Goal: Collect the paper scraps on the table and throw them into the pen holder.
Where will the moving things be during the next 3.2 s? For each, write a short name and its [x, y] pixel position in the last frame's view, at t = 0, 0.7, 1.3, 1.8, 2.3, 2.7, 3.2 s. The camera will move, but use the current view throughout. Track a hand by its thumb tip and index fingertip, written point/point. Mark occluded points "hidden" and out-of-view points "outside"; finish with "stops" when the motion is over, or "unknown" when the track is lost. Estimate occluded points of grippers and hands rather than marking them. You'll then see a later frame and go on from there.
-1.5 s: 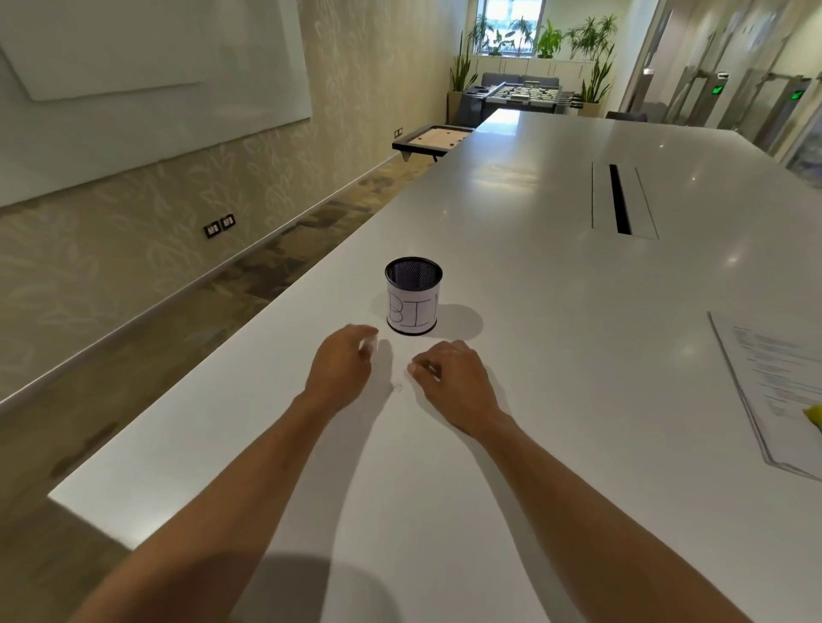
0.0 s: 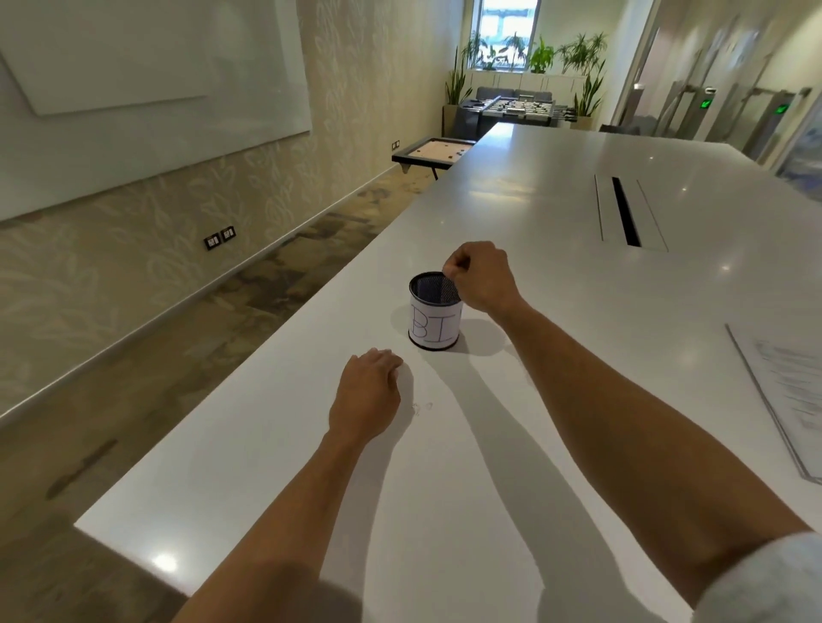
tiny white paper bits: [423, 407] [423, 407] [428, 405] hidden hidden hidden [444, 268]
left hand: [387, 366]/[398, 360] [406, 389]/[412, 383] [424, 405]/[424, 405] [408, 397]/[412, 404] [402, 364]/[410, 372] [421, 270]/[426, 281] [418, 265]/[432, 259]
right hand: [457, 270]/[447, 275] [446, 304]/[441, 306] [440, 409]/[432, 414] [442, 396]/[436, 398] [444, 359]/[451, 374] [463, 274]/[462, 290] [462, 269]/[448, 269]

